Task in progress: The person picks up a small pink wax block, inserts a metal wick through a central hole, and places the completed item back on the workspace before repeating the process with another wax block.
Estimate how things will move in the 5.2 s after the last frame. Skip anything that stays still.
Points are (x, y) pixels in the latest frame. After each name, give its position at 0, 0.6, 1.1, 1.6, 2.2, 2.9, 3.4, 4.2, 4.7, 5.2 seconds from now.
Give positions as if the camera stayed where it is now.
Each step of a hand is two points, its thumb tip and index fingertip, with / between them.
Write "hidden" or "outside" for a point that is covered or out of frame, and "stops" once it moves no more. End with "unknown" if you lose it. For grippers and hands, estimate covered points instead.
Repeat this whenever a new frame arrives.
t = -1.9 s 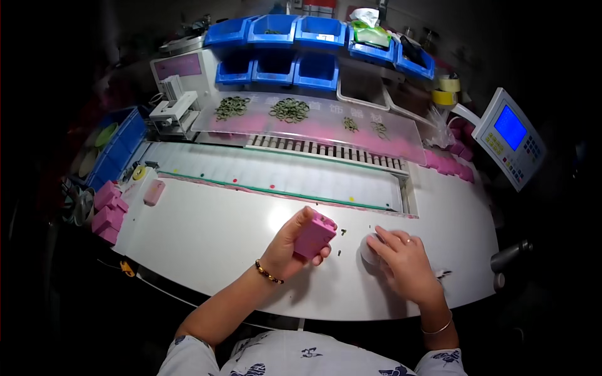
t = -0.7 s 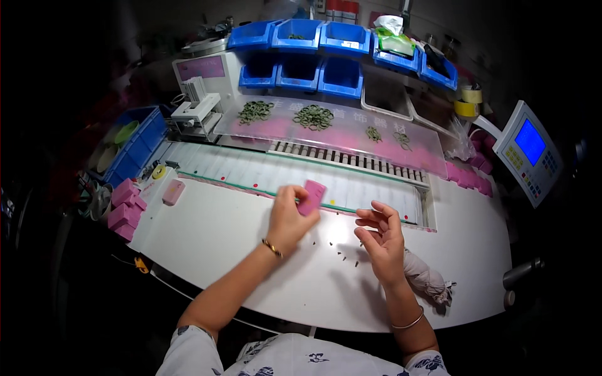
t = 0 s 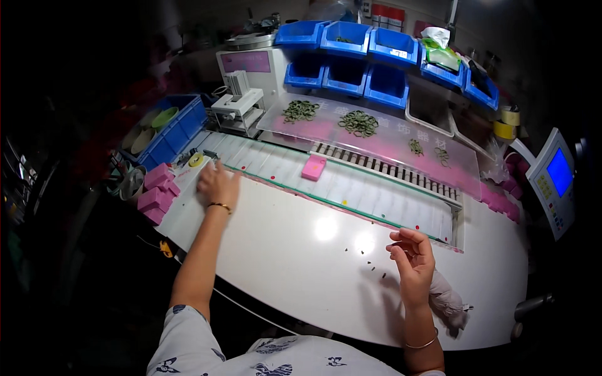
pale pink rubber mold: (204, 182) (270, 203) (405, 245) (399, 229) (371, 243) (373, 242) (372, 242) (371, 261) (358, 267) (363, 268)
green branched wax casting: hidden hidden hidden (373, 231) (360, 245) (373, 245) (382, 245) stops
left hand: (234, 174)/(217, 162) (265, 208)/(258, 192) (378, 270)/(403, 224) (378, 246)/(380, 216) (365, 223)/(366, 234) (371, 226)/(363, 238) (370, 214)/(367, 227) (379, 251)/(381, 250) (379, 253)/(379, 259) (382, 253)/(377, 257)
right hand: (393, 250)/(402, 231) (375, 252)/(379, 234) (375, 262)/(387, 238) (403, 243)/(413, 219) (376, 256)/(385, 238) (360, 266)/(361, 257) (388, 251)/(395, 242) (384, 257)/(389, 253) (398, 248)/(392, 237) (400, 247)/(395, 235)

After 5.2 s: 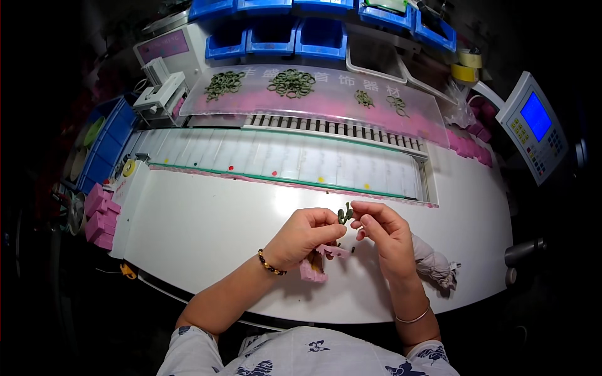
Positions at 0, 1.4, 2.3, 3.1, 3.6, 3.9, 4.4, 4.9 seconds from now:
pale pink rubber mold: (321, 260) (331, 235) (332, 257) (356, 247) (344, 243) (250, 152) (248, 137) (226, 125)
gray cloth powder pouch: (432, 263) (412, 257) (385, 271) (443, 255) stops
small green wax scraps: (347, 245) (347, 245) (347, 245) (347, 245) (347, 245) (347, 245) (315, 227) (314, 231)
left hand: (344, 229)/(339, 233) (321, 187)/(347, 197) (318, 205)/(329, 196) (349, 237)/(349, 221) (335, 257)/(344, 223) (259, 163)/(247, 147) (280, 162)/(267, 136) (370, 174)/(371, 147)
right hand: (364, 217)/(355, 204) (408, 269)/(399, 235) (371, 278)/(346, 261) (361, 251)/(370, 221) (365, 245)/(366, 211) (374, 272)/(400, 216) (302, 243)/(311, 196) (441, 189)/(449, 168)

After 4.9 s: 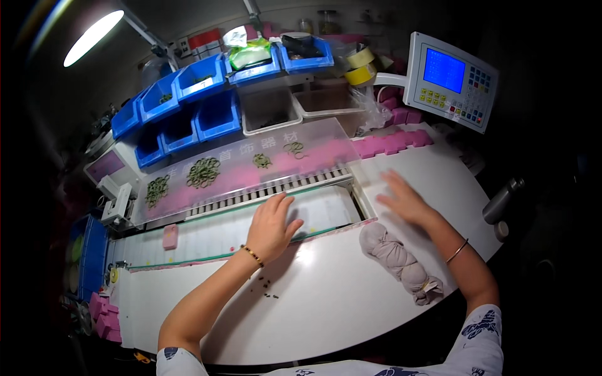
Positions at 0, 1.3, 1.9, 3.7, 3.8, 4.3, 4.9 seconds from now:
row of pink rubber molds: (389, 145) (381, 153) (403, 206) (227, 279) stops
pink rubber mold: hidden hidden hidden (282, 269) (288, 271) (315, 263) (305, 268)
left hand: (298, 221)/(290, 198) (367, 165)/(355, 147) (385, 228)/(374, 197) (291, 274)/(295, 246) (308, 284)/(300, 246) (297, 278)/(278, 238) (216, 291)/(212, 258)
right hand: (379, 199)/(382, 174) (416, 138)/(418, 133) (439, 178)/(440, 170) (299, 289)/(293, 236) (301, 285)/(297, 242) (311, 258)/(324, 240) (311, 260)/(311, 243)

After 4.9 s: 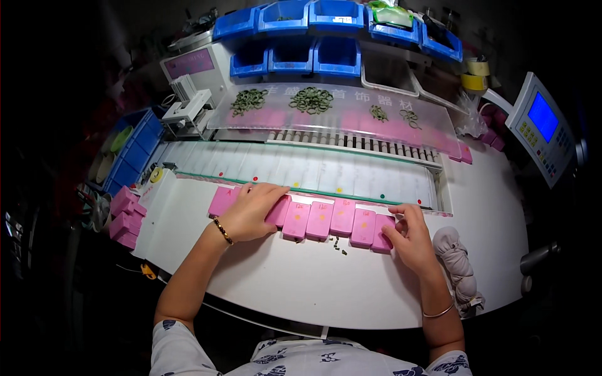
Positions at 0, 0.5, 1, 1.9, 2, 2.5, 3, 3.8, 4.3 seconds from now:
pink rubber mold with yellow cavity: (277, 211) (354, 234) (383, 236) (387, 227) (386, 232) (359, 251) (353, 256) (358, 257) (355, 247)
green wax ring: hidden hidden hidden (386, 227) (383, 229) (368, 242) (352, 254) (354, 250) (397, 222)
left hand: (273, 226)/(284, 190) (343, 256)/(367, 208) (381, 259)/(388, 216) (386, 256)/(377, 230) (383, 245)/(373, 226) (363, 215)/(355, 227) (347, 210)/(350, 219) (346, 214)/(356, 214) (351, 202)/(357, 214)
right hand: (386, 228)/(392, 212) (371, 241)/(361, 219) (372, 253)/(383, 219) (398, 224)/(396, 199) (395, 228)/(390, 207) (355, 264)/(377, 209) (359, 256)/(363, 250) (356, 253)/(361, 247) (397, 223)/(400, 216)

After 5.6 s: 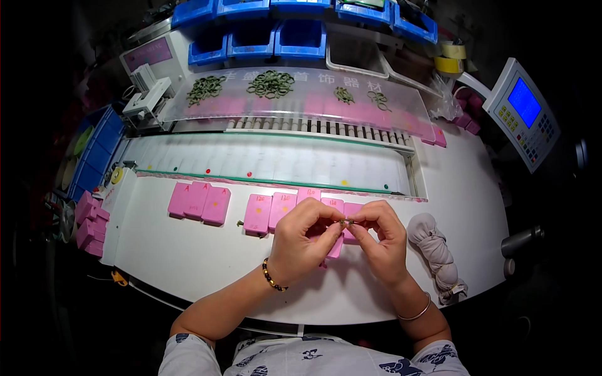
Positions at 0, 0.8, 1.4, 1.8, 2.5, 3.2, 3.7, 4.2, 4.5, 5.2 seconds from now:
pink rubber mold with yellow cavity: (332, 248) (327, 250) (327, 250) (324, 254) (327, 248) (327, 249) (328, 250) (325, 258) (324, 258) (333, 246)
right hand: (352, 227)/(354, 217) (352, 223)/(350, 216) (352, 221)/(350, 215) (350, 223)/(347, 215) (348, 228)/(349, 219) (348, 232)/(346, 223) (345, 237)/(348, 227) (354, 223)/(351, 217) (355, 219)/(351, 214) (354, 225)/(357, 216)

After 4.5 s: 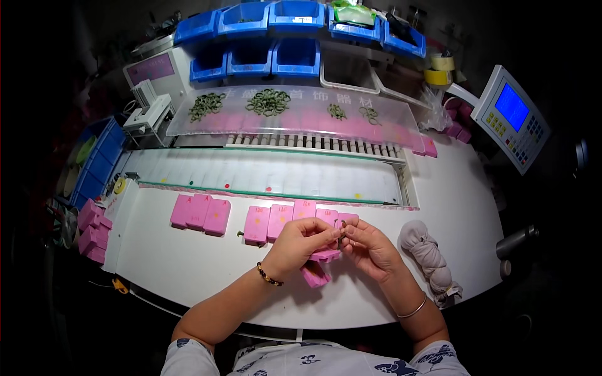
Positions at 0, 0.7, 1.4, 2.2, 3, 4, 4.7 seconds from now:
pink rubber mold with yellow cavity: (320, 265) (328, 253) stops

